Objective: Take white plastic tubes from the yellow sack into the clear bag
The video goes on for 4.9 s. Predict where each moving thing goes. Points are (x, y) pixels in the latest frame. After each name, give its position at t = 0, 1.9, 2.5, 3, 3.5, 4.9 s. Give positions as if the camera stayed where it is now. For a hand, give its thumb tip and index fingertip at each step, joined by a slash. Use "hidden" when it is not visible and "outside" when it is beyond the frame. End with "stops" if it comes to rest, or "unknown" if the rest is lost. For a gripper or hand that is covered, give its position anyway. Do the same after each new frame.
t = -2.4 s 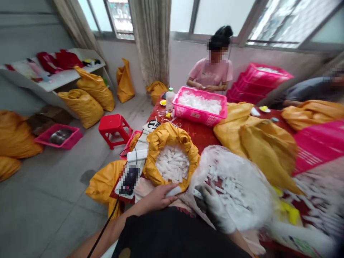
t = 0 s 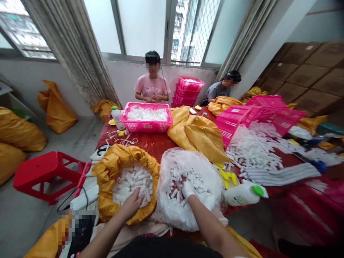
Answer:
white plastic tube: hidden hidden hidden (129, 193) (132, 214) (152, 205)
left hand: (144, 193)/(144, 190) (129, 224)/(137, 238) (126, 196)/(127, 192) (132, 194)/(132, 183) (128, 224)/(136, 209) (148, 217)/(155, 218)
right hand: (178, 175)/(179, 178) (137, 212)/(127, 215) unknown

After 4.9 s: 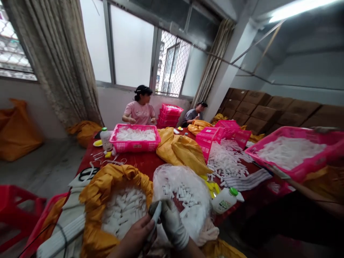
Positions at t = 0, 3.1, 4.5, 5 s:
left hand: (156, 222)/(159, 229) (147, 243)/(149, 249) (135, 206)/(138, 205) (155, 217)/(155, 210)
right hand: (162, 203)/(152, 213) (151, 218)/(144, 228) unknown

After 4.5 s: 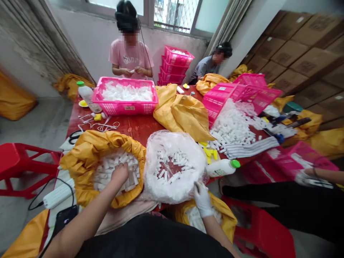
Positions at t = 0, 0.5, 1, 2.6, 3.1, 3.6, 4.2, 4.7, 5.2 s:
white plastic tube: hidden (136, 187) (122, 197) hidden hidden hidden hidden hidden hidden
white plastic tube: hidden hidden hidden hidden (126, 210) (119, 213) (152, 197) hidden hidden
left hand: (127, 169)/(130, 168) (139, 190)/(142, 179) unknown

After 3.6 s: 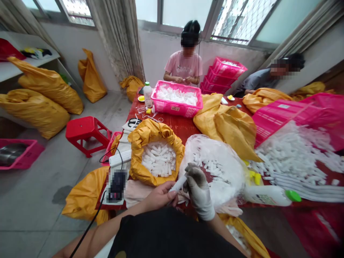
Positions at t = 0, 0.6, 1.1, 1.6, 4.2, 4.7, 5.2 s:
white plastic tube: (178, 184) (192, 189) hidden hidden hidden hidden hidden
white plastic tube: hidden hidden hidden hidden (167, 161) (165, 194) (159, 193)
left hand: (175, 192)/(179, 191) (181, 186)/(184, 175) (163, 150)/(162, 148) (173, 189)/(176, 179) (168, 166)/(168, 159) (168, 197)/(167, 197) (160, 198)/(164, 192)
right hand: (185, 177)/(185, 174) (202, 190)/(206, 186) (216, 188)/(213, 185) (195, 169)/(191, 166) (225, 247)/(219, 244) unknown

